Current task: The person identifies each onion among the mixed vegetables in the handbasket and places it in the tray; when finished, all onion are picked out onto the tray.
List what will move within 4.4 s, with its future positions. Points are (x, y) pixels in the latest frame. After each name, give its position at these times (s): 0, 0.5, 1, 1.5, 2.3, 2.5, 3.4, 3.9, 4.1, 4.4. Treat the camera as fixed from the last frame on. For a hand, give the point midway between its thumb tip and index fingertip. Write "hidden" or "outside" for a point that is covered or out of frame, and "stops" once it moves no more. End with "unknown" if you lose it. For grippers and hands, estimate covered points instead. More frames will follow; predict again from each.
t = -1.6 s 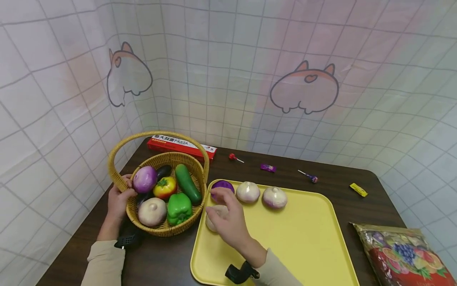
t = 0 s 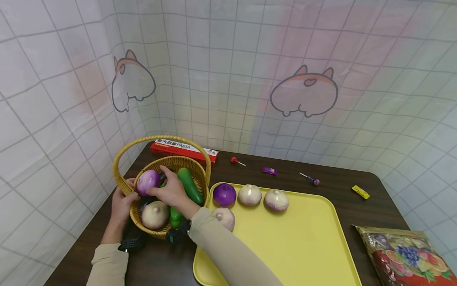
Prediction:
purple onion: (149, 183) (148, 185) (147, 188) (146, 188) (162, 196) (176, 201) (244, 213) (255, 218) stops
right hand: (156, 176) (151, 182) (149, 183) (146, 183) (162, 191) (173, 196) (237, 206) (251, 213) (252, 216) (252, 217)

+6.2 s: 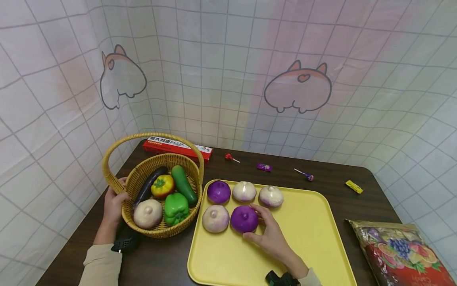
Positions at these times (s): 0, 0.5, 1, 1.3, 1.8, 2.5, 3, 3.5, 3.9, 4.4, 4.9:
white onion with purple base: (149, 214) (149, 214) (149, 214) (149, 214) (148, 214) (144, 212) (141, 211) (139, 209) (146, 212) (194, 213) (245, 211)
right hand: (246, 217) (252, 207) (209, 206) (172, 210) (146, 206) (142, 201) (140, 205) (139, 205) (146, 207) (189, 209) (238, 207)

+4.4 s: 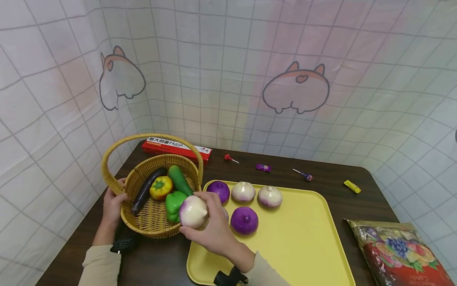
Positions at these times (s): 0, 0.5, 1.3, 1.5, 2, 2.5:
white onion with purple base: (193, 213) (244, 211) (280, 216) (282, 220) (276, 225) (274, 225)
right hand: (188, 209) (237, 207) (276, 212) (278, 217) (273, 221) (272, 222)

